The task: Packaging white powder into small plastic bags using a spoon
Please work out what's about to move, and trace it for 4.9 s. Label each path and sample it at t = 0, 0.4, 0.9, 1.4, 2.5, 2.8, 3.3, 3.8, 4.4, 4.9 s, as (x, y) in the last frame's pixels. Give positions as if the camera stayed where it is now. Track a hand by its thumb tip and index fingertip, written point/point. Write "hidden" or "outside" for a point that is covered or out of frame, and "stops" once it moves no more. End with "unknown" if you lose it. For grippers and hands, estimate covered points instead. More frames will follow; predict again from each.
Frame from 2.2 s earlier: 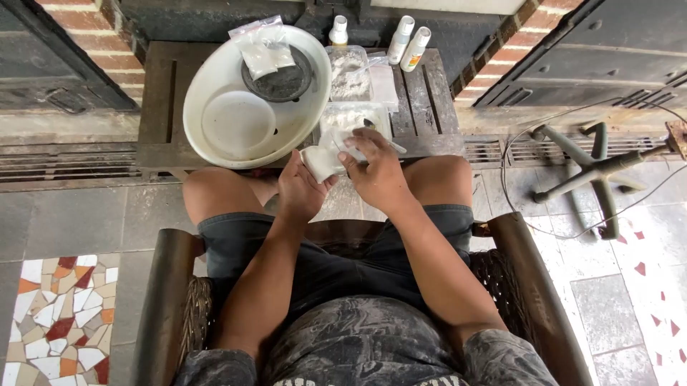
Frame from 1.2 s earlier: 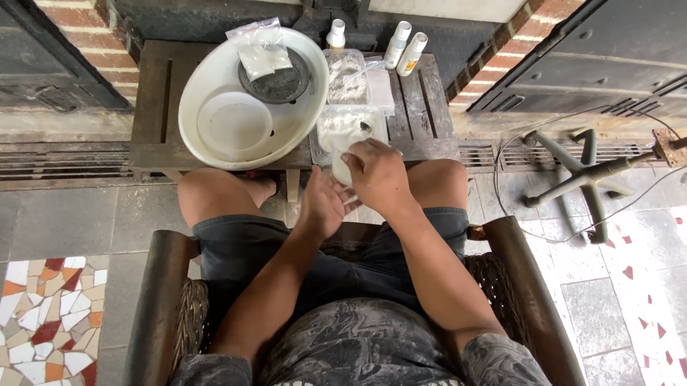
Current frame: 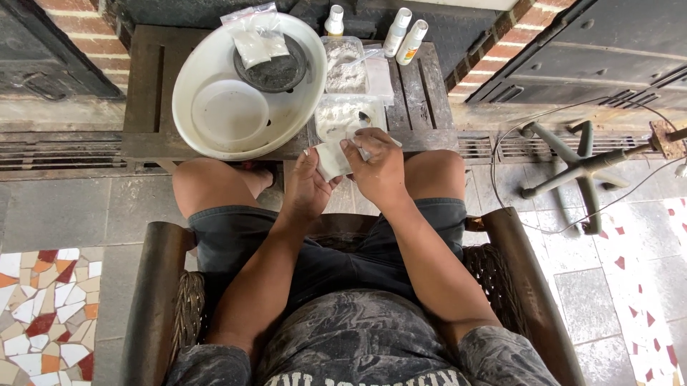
small clear zip bag of white powder: (334, 158) (335, 158) (325, 155) (326, 158) (315, 92) (298, 89) (294, 91) (300, 90) (303, 96) (308, 102)
metal spoon: (367, 120) (367, 120) (367, 120) (367, 120) (367, 120) (367, 120) (370, 100) (385, 99) (379, 105) (378, 104)
left hand: (308, 145)/(321, 149) (304, 142)/(319, 149) (295, 138)/(311, 144) (296, 140)/(314, 148) (302, 64)/(313, 80) (281, 65)/(290, 79) (277, 69)/(287, 83) (282, 70)/(290, 84) (281, 78)/(290, 93) (285, 84)/(294, 97)
right hand: (343, 142)/(349, 145) (345, 144)/(354, 145) (341, 168)/(347, 149) (344, 168)/(346, 161) (388, 123)/(394, 106) (378, 143)/(392, 120) (368, 102)/(373, 100) (400, 90)/(389, 96) (401, 94)/(392, 102) (395, 93)/(385, 100)

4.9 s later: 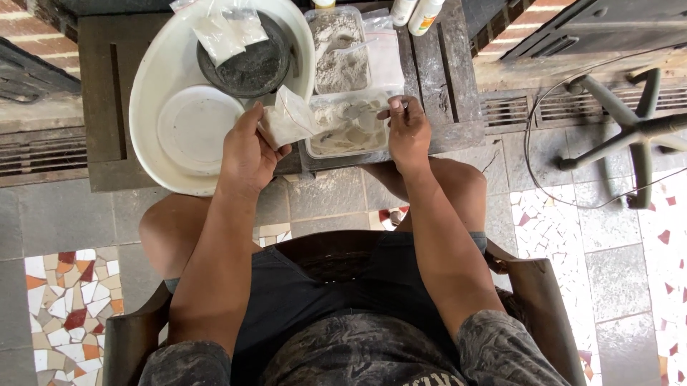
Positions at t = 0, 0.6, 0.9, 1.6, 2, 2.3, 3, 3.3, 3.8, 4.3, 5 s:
small clear zip bag of white powder: (288, 119) (298, 118) (304, 123) (320, 120) (302, 109) (291, 104) (302, 113) (306, 119) (313, 125) (320, 120) (306, 113)
metal spoon: (378, 114) (397, 102) (395, 103) (373, 114) (396, 92) (388, 111) (386, 105) (400, 104) (397, 106) (383, 107) (394, 105)
left hand: (256, 103)/(271, 113) (266, 110)/(271, 120) (273, 111)/(276, 123) (287, 106)/(295, 114) (264, 100)/(287, 107) (250, 95)/(273, 102) (261, 101)/(283, 109) (270, 102)/(288, 111) (283, 105)/(299, 115) (279, 104)/(304, 110) (263, 101)/(287, 107)
right hand: (399, 99)/(387, 105) (448, 90)/(422, 94) (461, 91)/(433, 94) (398, 119)/(383, 120) (469, 97)/(443, 91) (421, 92)/(405, 103) (418, 96)/(403, 100) (451, 93)/(427, 95) (454, 94)/(430, 98) (432, 111)/(410, 111) (422, 87)/(413, 97)

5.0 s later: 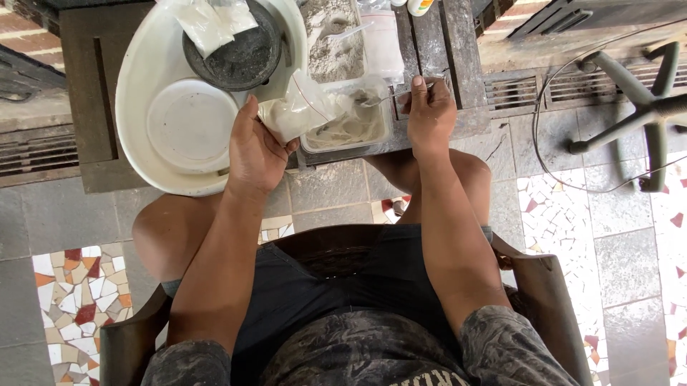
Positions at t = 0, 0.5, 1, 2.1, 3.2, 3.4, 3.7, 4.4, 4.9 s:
small clear zip bag of white powder: (297, 108) (296, 109) (301, 113) (307, 119) (280, 105) (280, 106) (282, 107) (287, 113) (301, 119)
metal spoon: (391, 96) (391, 95) (402, 92) (374, 104) (351, 104) (352, 103) (354, 104) (376, 96) (394, 96)
left hand: (251, 98)/(277, 102) (248, 97)/(276, 99) (255, 96)/(284, 103) (264, 98)/(297, 105) (231, 92)/(265, 98) (229, 92)/(263, 98) (232, 92)/(265, 98) (240, 94)/(270, 103) (257, 94)/(284, 105)
right hand: (420, 76)/(411, 87) (422, 80)/(410, 88) (460, 73)/(434, 79) (424, 106)/(400, 108) (373, 89)/(369, 97) (370, 92)/(366, 98) (371, 91)/(368, 98) (412, 84)/(394, 90) (458, 83)/(429, 86)

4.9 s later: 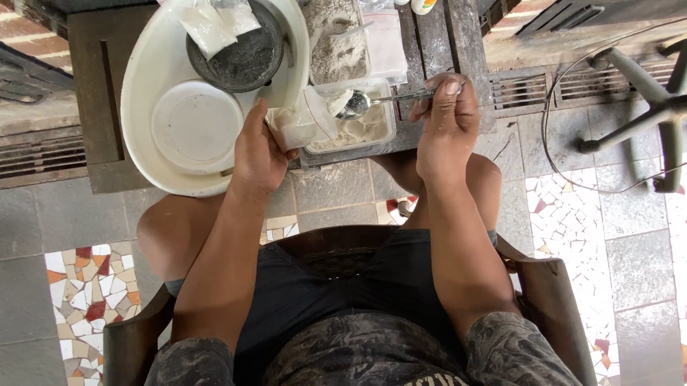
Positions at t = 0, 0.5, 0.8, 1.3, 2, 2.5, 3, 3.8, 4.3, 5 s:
small clear zip bag of white powder: (303, 120) (311, 120) (306, 117) (288, 106) (290, 109) (291, 110) (303, 117) (313, 121) (304, 114) (302, 109)
metal spoon: (394, 98) (370, 112) (358, 106) (374, 101) (382, 102) (383, 100) (408, 95) (360, 111) (390, 96) (357, 115)
left hand: (258, 96)/(285, 107) (267, 104)/(297, 111) (262, 105)/(293, 105) (235, 99)/(271, 99) (233, 99)/(272, 100) (233, 101)/(272, 103) (252, 99)/(287, 107) (268, 106)/(305, 113) (251, 105)/(288, 108) (251, 100)/(286, 101)
right hand: (460, 84)/(430, 87) (396, 108)/(383, 110) (404, 118)/(381, 122) (413, 80)/(399, 89) (408, 85)/(399, 95) (407, 88)/(395, 94) (475, 77)/(449, 81) (386, 118)/(377, 124) (426, 85)/(407, 92) (375, 102)/(373, 84)

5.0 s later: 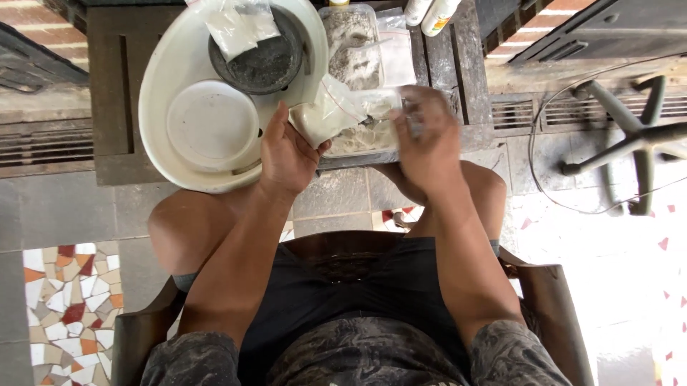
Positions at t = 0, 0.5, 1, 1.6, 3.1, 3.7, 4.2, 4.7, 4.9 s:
small clear zip bag of white powder: (325, 113) (322, 109) (357, 96) (346, 112) (304, 96) stops
metal spoon: (381, 120) hidden hidden hidden (390, 105) (363, 106) (361, 111) (384, 104) (388, 103)
left hand: (278, 100)/(310, 104) (281, 103)/(313, 102) (307, 112)/(337, 113) (304, 110)/(326, 105) (256, 98)/(289, 98) stops
right hand: (399, 109)/(400, 92) (338, 106)/(343, 104) (367, 98)/(371, 102) (353, 106)/(362, 99) (390, 107)/(396, 106) (376, 100)/(368, 101) (357, 108)/(351, 111) (381, 102)/(375, 103) (390, 98)/(383, 100)

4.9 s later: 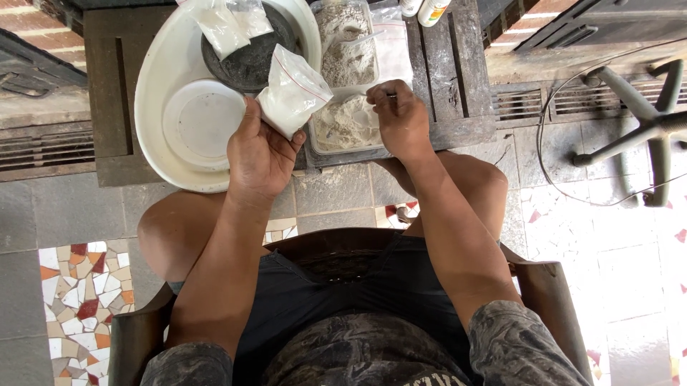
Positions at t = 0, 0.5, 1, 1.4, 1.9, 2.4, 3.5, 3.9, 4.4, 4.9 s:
metal spoon: (381, 98) (390, 96) (399, 94) (396, 95) (353, 112) (349, 112) (376, 105) (367, 105) (341, 130) (368, 121)
right hand: (383, 92)/(376, 94) (391, 94)/(384, 96) (402, 91)/(393, 92) (401, 94)/(392, 95) (346, 105)/(340, 104) (347, 112)/(339, 110) (383, 100)/(373, 94) (383, 98)/(372, 97) (362, 110)/(348, 103) (394, 94)/(378, 91)

